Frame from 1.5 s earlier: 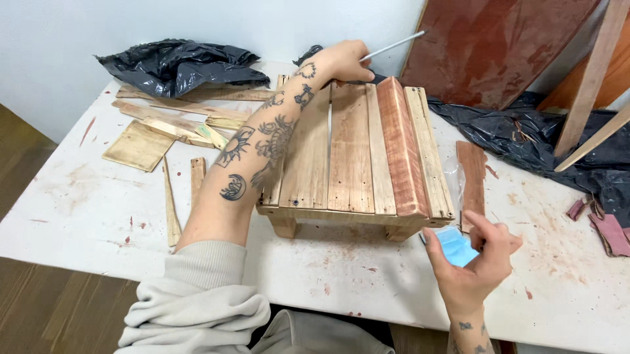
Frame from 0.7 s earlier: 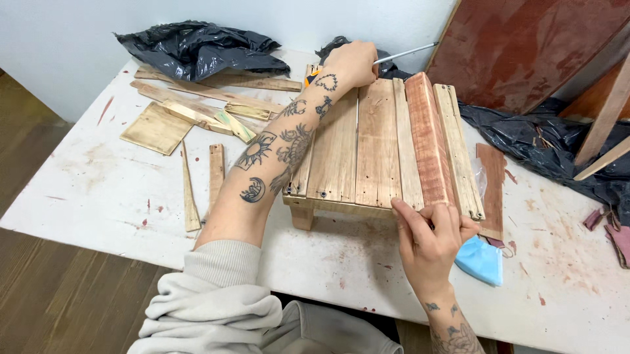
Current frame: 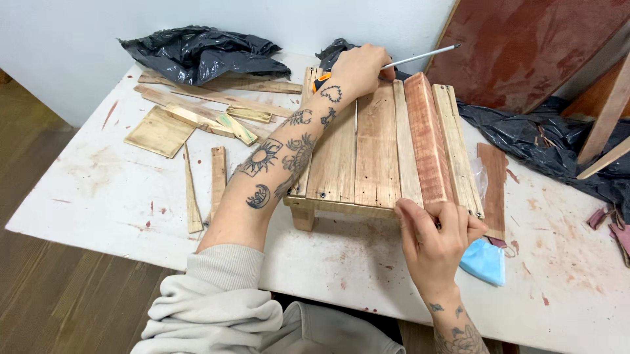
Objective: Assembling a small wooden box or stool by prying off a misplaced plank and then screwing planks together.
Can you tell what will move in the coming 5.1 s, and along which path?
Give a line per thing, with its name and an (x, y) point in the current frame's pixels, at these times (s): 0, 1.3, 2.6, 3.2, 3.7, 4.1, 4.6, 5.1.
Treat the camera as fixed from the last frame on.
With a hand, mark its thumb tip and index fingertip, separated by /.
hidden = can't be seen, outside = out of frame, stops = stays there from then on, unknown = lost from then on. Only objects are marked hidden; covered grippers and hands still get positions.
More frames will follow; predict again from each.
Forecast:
black and orange screwdriver: (384, 67) (385, 72) (393, 87) (393, 91) (390, 75) (356, 74) (337, 189) (348, 174)
wide light-brown plank: (376, 141) (380, 144) (390, 155) (382, 151) (378, 146) (375, 144) stops
left hand: (376, 77)/(387, 81) (371, 80)/(388, 85) (380, 88)/(389, 88) (383, 92)/(391, 90) (377, 80)/(387, 75) (392, 56)/(412, 78) (344, 200)/(365, 217) (359, 184)/(356, 210)
right hand: (401, 205)/(400, 203) (392, 192)/(386, 162) (400, 198)/(407, 203) (380, 187)/(369, 170) (375, 194)/(379, 155) (375, 193)/(367, 165) (374, 199)/(374, 166) (412, 208)/(410, 163)

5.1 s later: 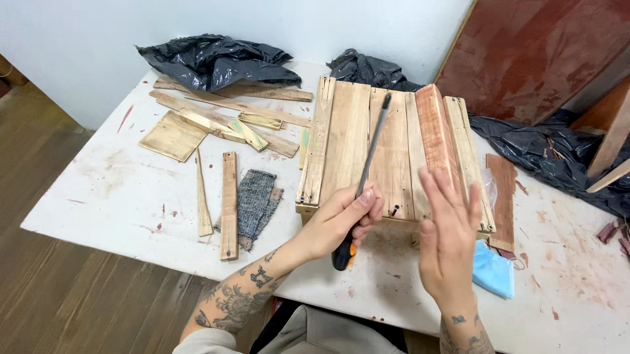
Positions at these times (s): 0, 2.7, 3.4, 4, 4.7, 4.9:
black and orange screwdriver: (362, 183) (563, 258) (534, 116) (514, 112) (494, 119) (466, 115)
left hand: (373, 193)/(369, 219) (393, 209)/(402, 206) (400, 211)/(398, 201) (397, 210)/(398, 201) (412, 94)/(399, 98) (410, 97)/(399, 99)
right hand: (426, 218)/(424, 174) outside/(617, 294) (577, 68)/(590, 51) outside/(596, 2) outside/(596, 47) (577, 15)/(531, 34)

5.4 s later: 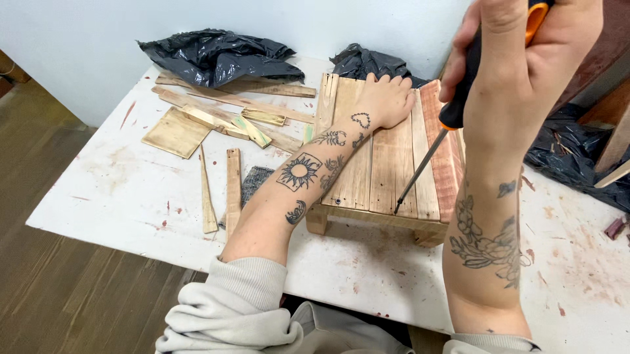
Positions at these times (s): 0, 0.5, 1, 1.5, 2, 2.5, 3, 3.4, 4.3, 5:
black and orange screwdriver: (463, 98) (482, 131) (478, 129) (473, 124) (476, 124) (477, 108) (502, 146) (504, 153) (482, 138) (457, 119)
small black screw: (397, 207) (406, 215) (405, 219) (402, 218) (404, 217) (403, 215) (403, 217) (406, 218) (398, 216) (399, 216)
right hand: outside/(487, 12) (526, 54)/(529, 20) (522, 74)/(524, 24) (504, 44)/(509, 37) (540, 33)/(506, 32) outside/(535, 40) outside/(585, 53) (624, 103)/(580, 115) (522, 24)/(525, 56) (516, 23)/(475, 56)

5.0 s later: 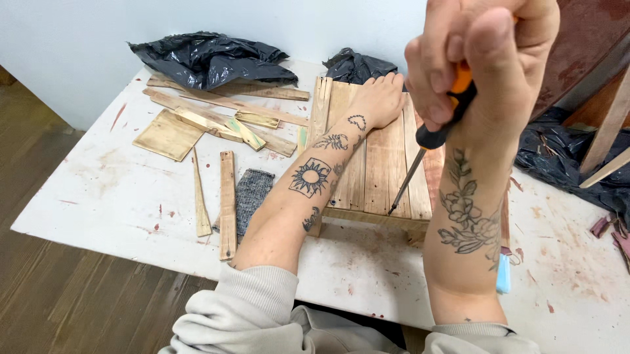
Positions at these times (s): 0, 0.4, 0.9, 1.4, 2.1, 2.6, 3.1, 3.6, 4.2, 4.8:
black and orange screwdriver: (445, 116) (458, 119) (484, 111) (480, 107) (471, 109) (484, 140) (447, 117) (470, 137) (473, 119) (464, 119)
small black screw: (391, 210) (397, 213) (412, 211) (406, 213) (402, 212) (405, 213) (402, 212) (399, 212) (400, 216) (400, 220)
left hand: (405, 92)/(398, 89) (406, 92)/(397, 88) (403, 92)/(396, 88) (408, 94)/(397, 89) (410, 94)/(397, 95) (408, 91)/(400, 96) (409, 94)/(398, 103) (409, 93)/(396, 98) (410, 92)/(398, 97) (416, 77)/(407, 79)
right hand: (498, 23)/(462, 55) outside/(480, 28) outside/(541, 66) outside/(507, 22) outside outside/(574, 86) outside outside/(561, 84) (552, 5)/(517, 41) outside/(489, 41)

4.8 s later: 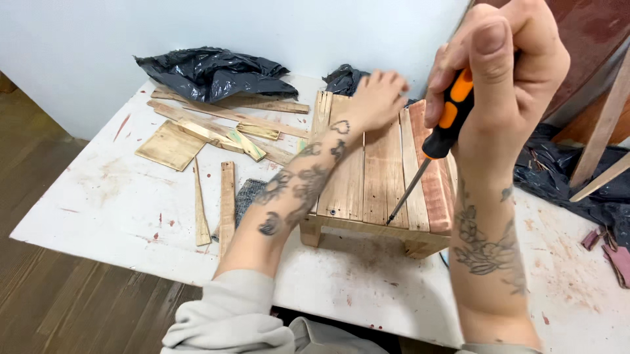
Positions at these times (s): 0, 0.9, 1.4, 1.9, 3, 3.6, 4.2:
black and orange screwdriver: (445, 128) (462, 124) (478, 135) (483, 135) (469, 129) (493, 140) (485, 138)
small black screw: (389, 221) (384, 218) (382, 214) stops
right hand: (495, 20)/(466, 58) (533, 37)/(475, 52) (530, 63)/(473, 70) (537, 63)/(481, 68) (483, 90)/(477, 49) (482, 124)/(493, 67) (471, 127)/(486, 66)

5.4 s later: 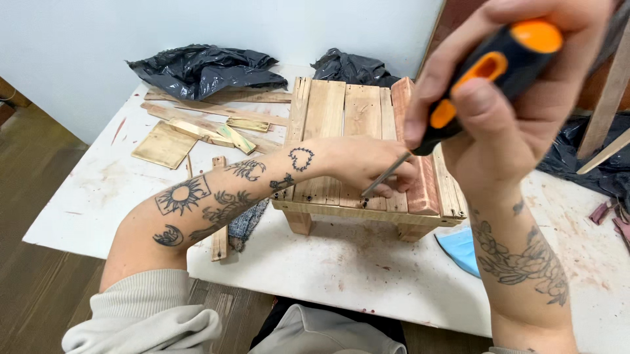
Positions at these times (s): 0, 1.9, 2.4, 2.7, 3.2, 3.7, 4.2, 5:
black and orange screwdriver: (448, 116) hidden (480, 282) (452, 80) (409, 73) stops
narrow pale wooden slat: (388, 133) (394, 170) (395, 153) (395, 153) (388, 150) (389, 145) stops
left hand: (386, 194)/(394, 187) (392, 224)/(376, 232) (397, 220)/(382, 231) (397, 220)/(382, 227) (402, 218)/(391, 224) (396, 215)/(387, 219) (397, 210)/(387, 216) (375, 217)/(397, 200)

